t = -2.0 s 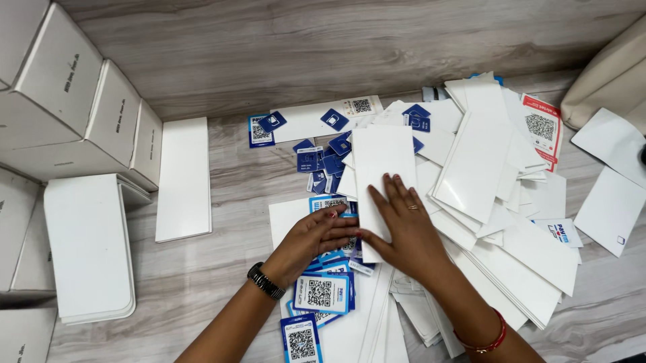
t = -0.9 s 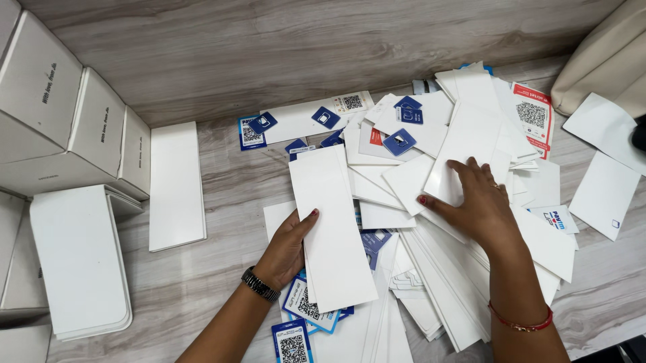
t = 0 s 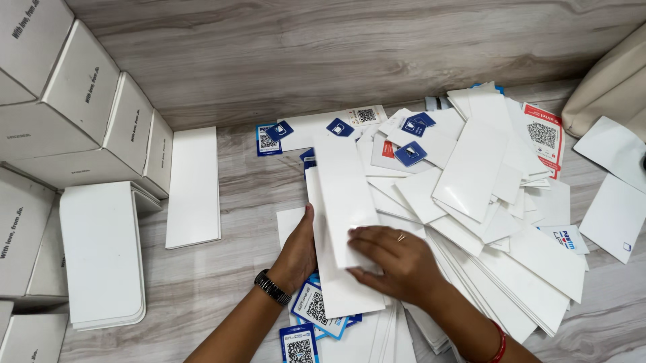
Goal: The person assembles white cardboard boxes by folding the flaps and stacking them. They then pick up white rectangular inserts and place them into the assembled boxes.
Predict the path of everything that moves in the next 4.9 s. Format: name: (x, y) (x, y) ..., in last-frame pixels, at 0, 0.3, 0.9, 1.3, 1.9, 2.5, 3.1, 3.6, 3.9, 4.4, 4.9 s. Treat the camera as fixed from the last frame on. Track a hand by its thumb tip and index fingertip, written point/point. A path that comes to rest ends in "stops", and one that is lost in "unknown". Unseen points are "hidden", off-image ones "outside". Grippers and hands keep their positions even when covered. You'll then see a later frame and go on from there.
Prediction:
bundle of white rectangular inserts: (341, 240) (341, 230) (343, 231) (342, 231) (334, 223) (335, 259) (360, 242) (350, 202) (323, 189) (251, 211) (197, 195)
left hand: (313, 208)/(326, 209) (333, 219)/(330, 206) (334, 221)/(326, 207) (327, 220)/(329, 209) (325, 210)/(322, 196) (343, 250)/(337, 236) (344, 250)/(346, 240) (345, 239)/(342, 221) (325, 231)/(326, 212) (180, 259)/(185, 240) (198, 245)/(180, 228)
right hand: (349, 267)/(353, 244) (391, 220)/(397, 191) (398, 231)/(413, 193) (380, 242)/(382, 210) (353, 260)/(355, 215) (366, 260)/(354, 226) (369, 254)/(360, 229) (369, 246)/(367, 221) (368, 245)/(358, 225) (294, 230)/(285, 224) (230, 208)/(232, 202)

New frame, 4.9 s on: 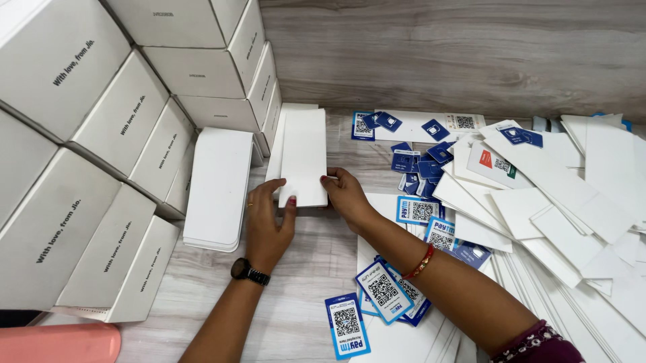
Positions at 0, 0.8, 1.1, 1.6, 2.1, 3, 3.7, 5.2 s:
bundle of white rectangular inserts: hidden hidden hidden hidden hidden (558, 191) (426, 240) (425, 236)
left hand: (294, 200)/(283, 181) (315, 218)/(287, 184) (310, 215)/(287, 183) (301, 207)/(287, 182) (302, 205)/(287, 182) (397, 228)/(406, 210) (413, 220)/(418, 217) (417, 227)/(410, 213)
right hand: (321, 177)/(321, 173) (305, 180)/(316, 156) (304, 178)/(316, 154) (301, 188)/(319, 155) (301, 187)/(317, 157) (531, 221)/(555, 201) (511, 224)/(549, 192) (472, 232)/(478, 209)

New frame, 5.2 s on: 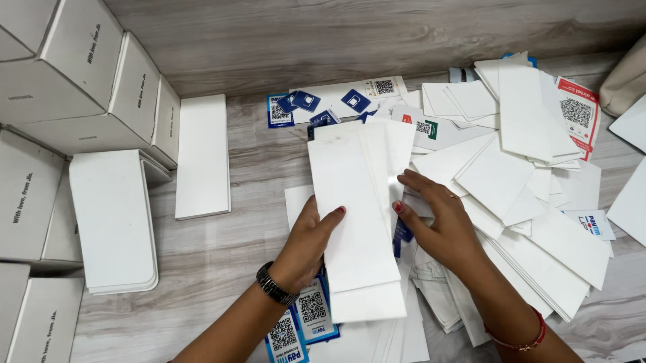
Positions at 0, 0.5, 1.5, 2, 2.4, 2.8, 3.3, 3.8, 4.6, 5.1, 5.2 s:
bundle of white rectangular inserts: (355, 217) (350, 210) (304, 152) (309, 147) (303, 138) (273, 169) (200, 160) (193, 156) stops
left hand: (343, 211)/(339, 195) (342, 214)/(329, 191) (304, 197)/(288, 168) (300, 198)/(295, 173) (293, 197)/(287, 172) (218, 205)/(187, 185) (209, 204)/(182, 186) (239, 207)/(196, 183) (232, 205)/(197, 181) (233, 212)/(189, 181) (232, 212)/(186, 180)
right hand: (395, 204)/(400, 178) (377, 217)/(391, 188) (325, 193)/(329, 170) (327, 198)/(331, 176) (322, 202)/(325, 181) (303, 207)/(300, 185) (225, 185)/(232, 160) (220, 173)/(228, 145) (216, 180)/(230, 144) (228, 209)/(232, 153) (229, 213)/(232, 153)

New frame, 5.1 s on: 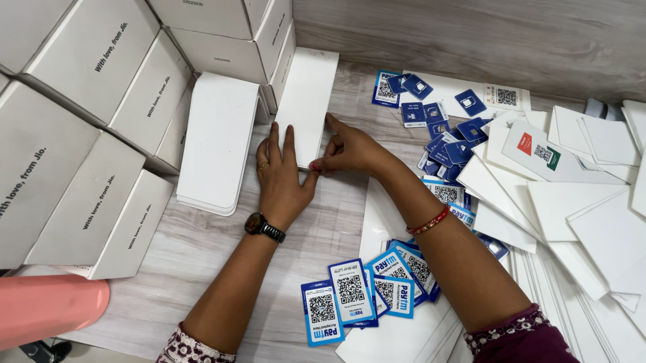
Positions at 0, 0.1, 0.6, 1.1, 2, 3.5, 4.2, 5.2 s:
bundle of white rectangular inserts: hidden hidden hidden hidden (561, 262) (464, 167) (427, 131) (397, 89)
left hand: (316, 172)/(288, 128) (315, 171)/(287, 126) (315, 170)/(291, 128) (352, 180)/(338, 140) (440, 198)/(456, 197) (442, 191)/(442, 165) (399, 158)/(399, 144) (381, 143)/(375, 129)
right hand: (316, 167)/(332, 114) (315, 171)/(332, 115) (316, 170)/(329, 122) (439, 219)/(439, 163) (516, 226)/(544, 195) (470, 238)/(497, 198) (420, 166)/(417, 162) (405, 160)/(409, 137)

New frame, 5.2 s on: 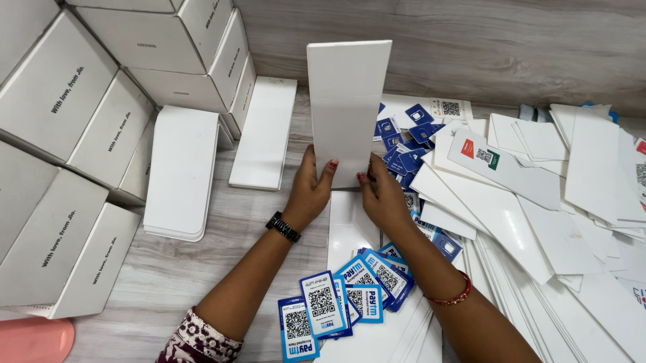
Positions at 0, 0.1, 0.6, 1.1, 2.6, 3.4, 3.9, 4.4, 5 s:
bundle of white rectangular inserts: (346, 111) (333, 104) (301, 146) (293, 146) (269, 135) (274, 133) stops
bundle of white rectangular inserts: hidden hidden hidden hidden hidden hidden (542, 220) (542, 220) (431, 203)
white QR card with red and green print: (503, 167) (503, 167) (503, 167) (503, 167) (503, 167) (503, 167) (512, 169) (487, 159) (395, 193)
left hand: (336, 160)/(332, 147) (329, 154)/(324, 141) (295, 161)/(289, 152) (267, 186)/(252, 165) (283, 192)/(246, 161) (342, 218)/(337, 179) (390, 206)/(386, 175) (382, 196)/(388, 183) (349, 173)/(366, 164)
right hand: (361, 174)/(362, 153) (356, 175)/(361, 152) (332, 186)/(326, 170) (322, 185)/(324, 159) (284, 179)/(296, 143) (428, 158)/(438, 129) (468, 195)/(503, 164) (473, 171)/(486, 168) (422, 223)/(409, 185)

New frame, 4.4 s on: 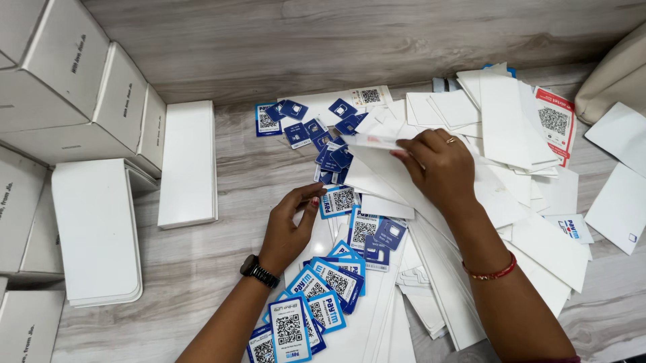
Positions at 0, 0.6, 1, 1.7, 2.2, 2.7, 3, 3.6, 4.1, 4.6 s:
bundle of white rectangular inserts: (424, 192) (333, 206) (340, 148) (308, 212) (320, 222) (323, 219) (320, 219) (329, 223) (290, 208) (299, 187)
white QR card with red and green print: (399, 140) (321, 195) (272, 159) hidden hidden hidden hidden hidden hidden hidden
left hand: (315, 199)/(320, 184) (277, 184)/(295, 170) (261, 191)/(301, 185) (305, 192)/(302, 184) (308, 206)/(294, 181) (312, 204)/(299, 179) (315, 200)/(304, 179) (317, 201)/(305, 179) (296, 191)/(284, 173) (310, 200)/(301, 175)
right hand: (393, 153)/(404, 147) (359, 215)/(335, 183) (352, 202)/(352, 187) (348, 215)/(353, 160) (394, 209)/(409, 155) (375, 204)/(394, 171) (327, 243)/(340, 204) (364, 229)/(383, 178) (309, 250)/(311, 188) (332, 206)/(330, 182)

